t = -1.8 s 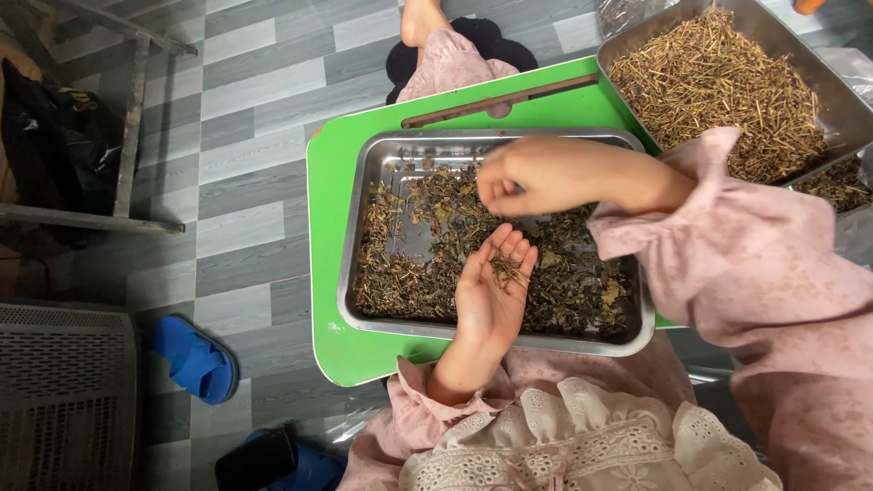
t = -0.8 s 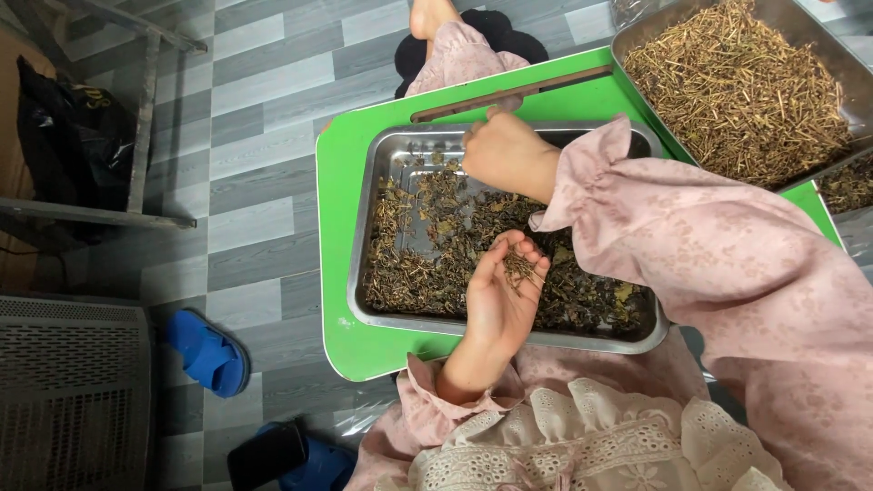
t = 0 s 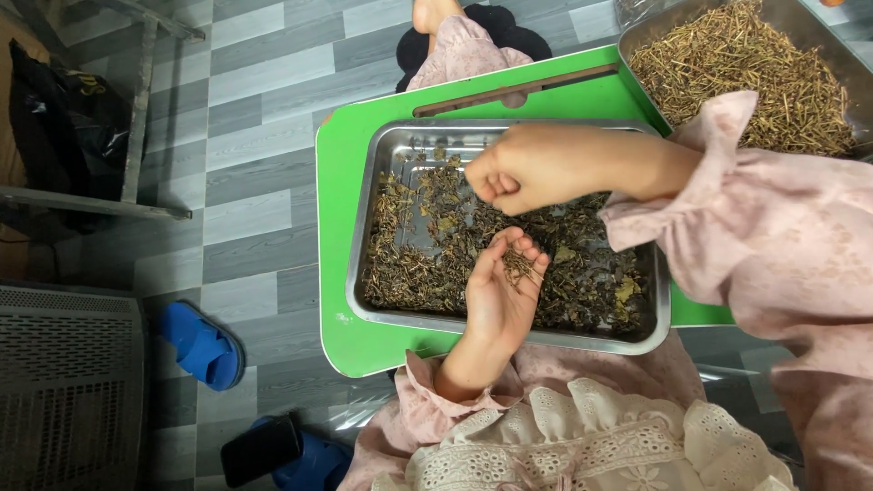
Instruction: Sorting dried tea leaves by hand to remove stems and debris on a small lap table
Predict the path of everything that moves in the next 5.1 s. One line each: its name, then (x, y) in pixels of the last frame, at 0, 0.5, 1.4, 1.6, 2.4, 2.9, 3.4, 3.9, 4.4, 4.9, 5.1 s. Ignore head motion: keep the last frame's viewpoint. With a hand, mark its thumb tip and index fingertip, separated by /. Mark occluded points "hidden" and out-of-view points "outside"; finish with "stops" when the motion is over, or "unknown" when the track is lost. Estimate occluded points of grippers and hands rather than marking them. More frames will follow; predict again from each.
right hand: (505, 201)/(505, 204) (513, 228)/(495, 232) (516, 179)/(525, 178) (515, 178)/(521, 179) (508, 182)/(515, 187) (539, 225)/(548, 223) (591, 191)/(588, 194) (597, 225)/(598, 226) (609, 199)/(610, 208) (595, 205)/(596, 205) (597, 208)/(601, 211)

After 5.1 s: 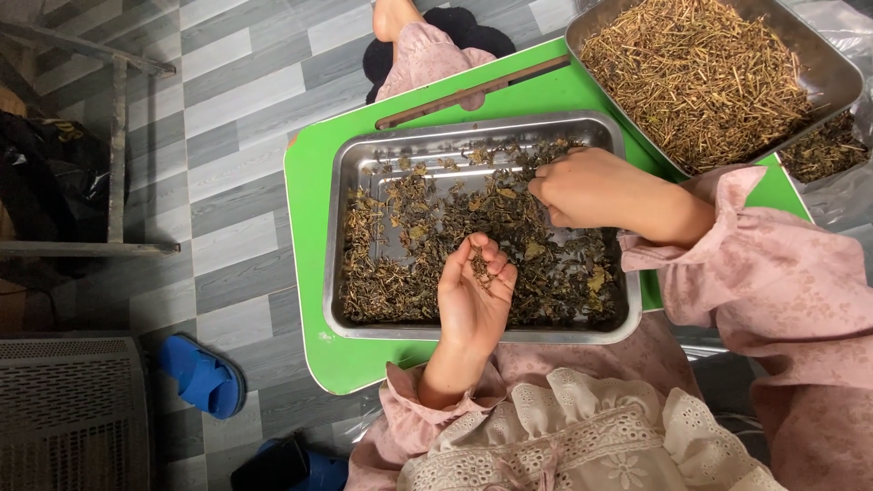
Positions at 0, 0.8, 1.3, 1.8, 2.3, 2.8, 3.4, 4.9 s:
right hand: (557, 203)/(562, 205) (576, 193)/(599, 207) (564, 202)/(579, 205) (526, 231)/(525, 235) (544, 240)/(539, 248) (550, 191)/(556, 198) (535, 197)/(527, 201) (536, 183)/(540, 181)

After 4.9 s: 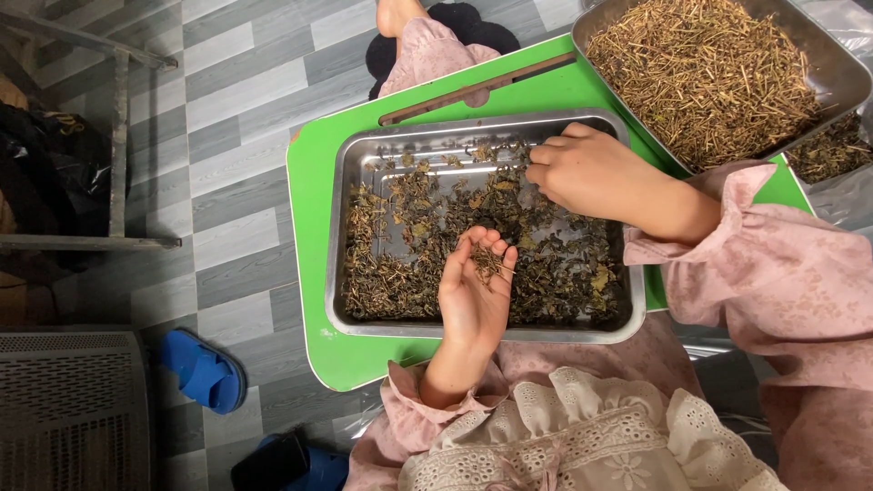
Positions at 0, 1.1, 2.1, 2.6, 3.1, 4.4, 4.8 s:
right hand: (542, 180)/(545, 177) (546, 176)/(551, 176) (523, 202)/(528, 202) (552, 209)/(541, 213) (562, 206)/(578, 210) (569, 202)/(585, 210) (549, 212)/(553, 218)

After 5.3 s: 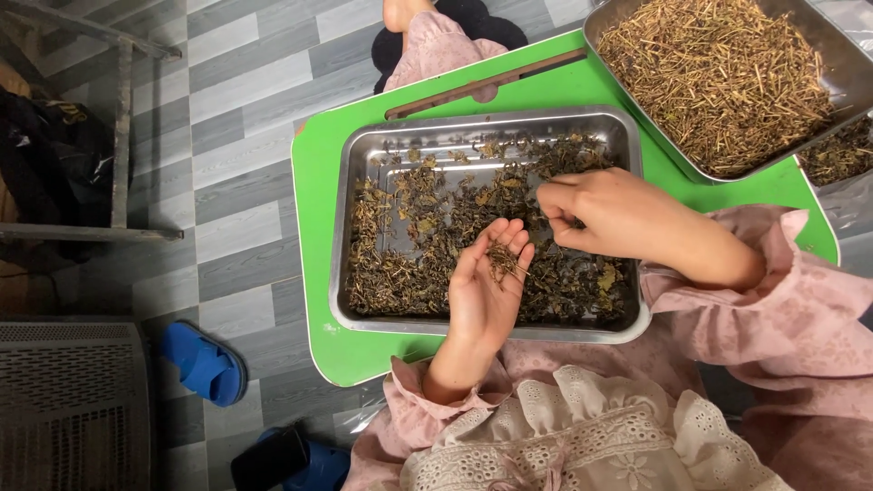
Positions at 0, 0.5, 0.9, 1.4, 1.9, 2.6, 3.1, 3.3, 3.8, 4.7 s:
left hand: (481, 237)/(502, 220) (481, 237)/(507, 218) (481, 235)/(513, 214) (481, 239)/(514, 214) (486, 235)/(520, 211) (473, 232)/(497, 220) (480, 234)/(498, 223) (485, 233)/(501, 222) (499, 236)/(510, 224) (527, 243)/(538, 234)
right hand: (566, 219)/(568, 225) (538, 237)/(533, 243) (543, 232)/(531, 233) (514, 257)/(505, 249) (530, 249)/(522, 246) (564, 251)/(565, 242) (572, 238)/(568, 240) (571, 238)/(563, 239) (572, 238)/(561, 237) (552, 227)/(549, 229)

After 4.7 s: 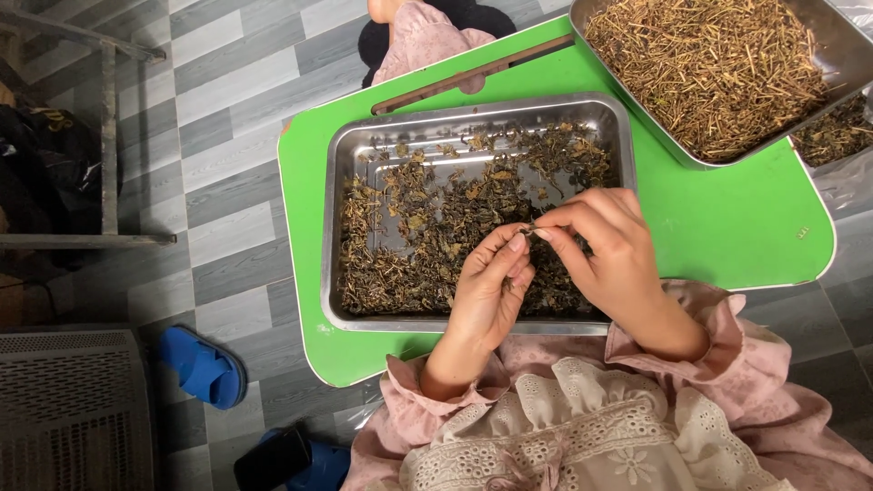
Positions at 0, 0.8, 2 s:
left hand: (518, 239)/(529, 230) (503, 230)/(513, 220) (480, 228)/(523, 204)
right hand: (542, 223)/(539, 225) (540, 230)/(533, 233) (528, 249)/(522, 232)

